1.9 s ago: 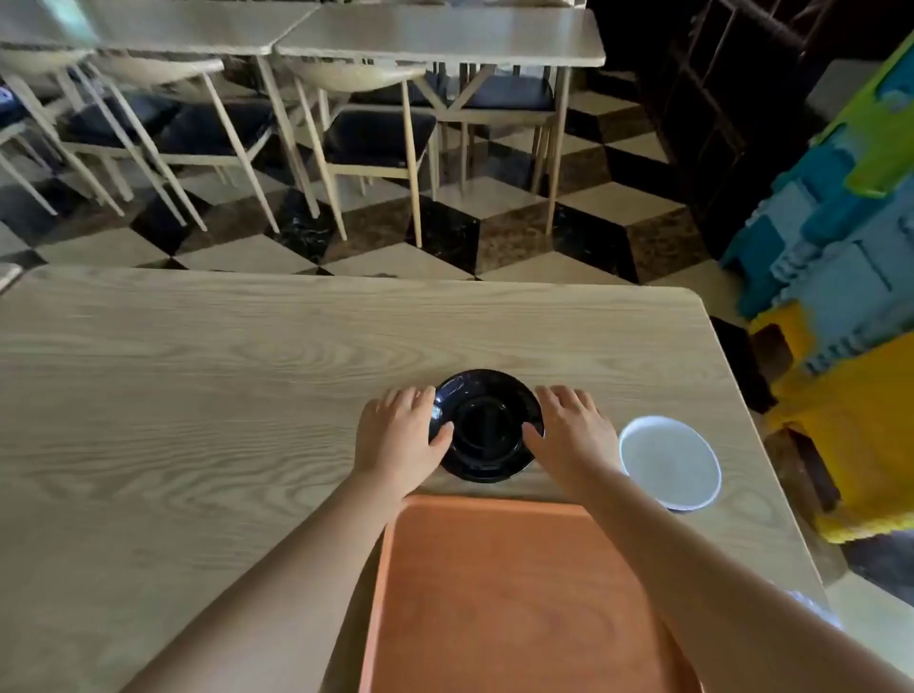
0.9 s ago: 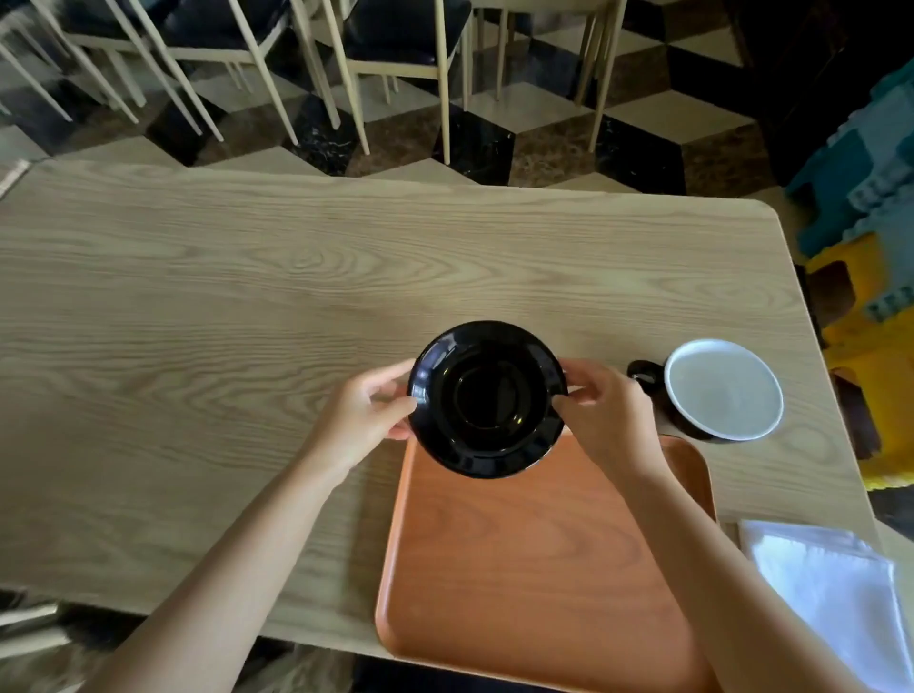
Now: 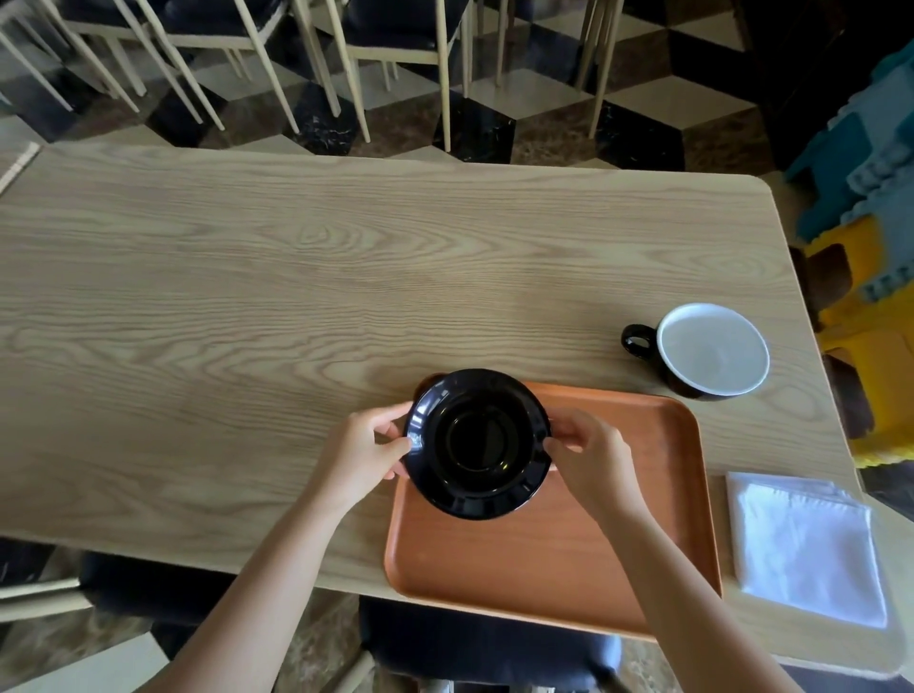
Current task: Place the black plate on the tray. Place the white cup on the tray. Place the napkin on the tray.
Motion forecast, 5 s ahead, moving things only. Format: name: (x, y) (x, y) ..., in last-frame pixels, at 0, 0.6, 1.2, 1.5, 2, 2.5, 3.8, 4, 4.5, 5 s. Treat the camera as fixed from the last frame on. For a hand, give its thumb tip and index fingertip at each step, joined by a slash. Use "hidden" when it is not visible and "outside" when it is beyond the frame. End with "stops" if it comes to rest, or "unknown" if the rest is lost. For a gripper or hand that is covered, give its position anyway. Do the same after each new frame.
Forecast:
white cup with black handle: (711, 351) (711, 351) (707, 351) (701, 357) (658, 429) (660, 422) stops
folded white napkin: (805, 549) (805, 549) (805, 549) (805, 549) (805, 549) (805, 549) (805, 549) (803, 546) (785, 566) (635, 558)
left hand: (406, 440)/(413, 399) (569, 381)/(560, 350) (656, 391)/(654, 340) (653, 405)/(643, 348) (620, 483)/(604, 426) (621, 471)/(605, 417) (773, 637)/(749, 572) (798, 633)/(773, 563) (695, 561)/(699, 531) (586, 585)/(578, 515)
right hand: (550, 447)/(533, 418) (699, 431)/(716, 375) (719, 399)/(740, 350) (715, 421)/(736, 363) (686, 505)/(695, 436) (687, 495)/(698, 426) (863, 575)/(838, 532) (868, 567)/(841, 529) (843, 580)/(850, 549) (693, 584)/(660, 533)

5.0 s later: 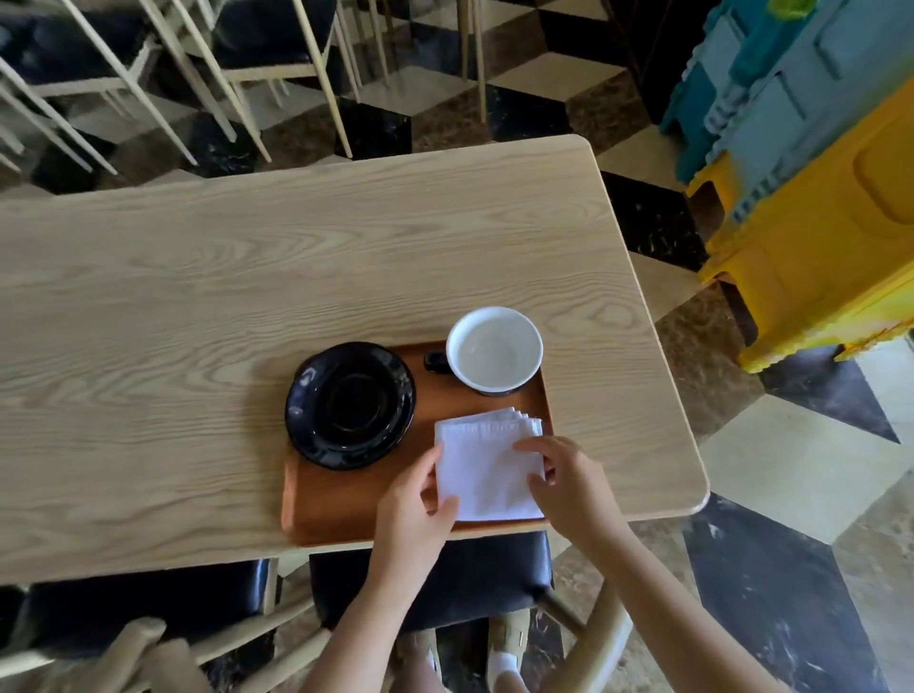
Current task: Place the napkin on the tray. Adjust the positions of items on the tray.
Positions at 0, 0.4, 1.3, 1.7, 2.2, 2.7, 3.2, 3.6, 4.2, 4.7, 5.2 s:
black saucer plate: (350, 404) (350, 404) (350, 404) (350, 404) (355, 411) (356, 435) (351, 434) stops
white cup with black handle: (493, 350) (493, 350) (493, 350) (493, 350) (493, 350) (493, 350) (493, 350) (493, 350) (494, 351) (470, 368) (469, 370)
left hand: (455, 498)/(442, 444) (463, 508)/(447, 450) (447, 509)/(460, 470) (316, 463)/(325, 442) (314, 478)/(316, 462) (305, 493)/(318, 487) (314, 478)/(324, 467) (429, 342)/(414, 340) (449, 351)/(442, 337) (424, 370)/(422, 349) (411, 374)/(400, 345)
right hand: (537, 475)/(510, 442) (552, 496)/(528, 463) (498, 473)/(502, 462) (400, 458)/(393, 425) (398, 473)/(385, 450) (399, 497)/(391, 475) (387, 483)/(389, 469) (518, 356)/(529, 321) (540, 358)/(525, 319) (521, 375)/(497, 332) (516, 382)/(511, 347)

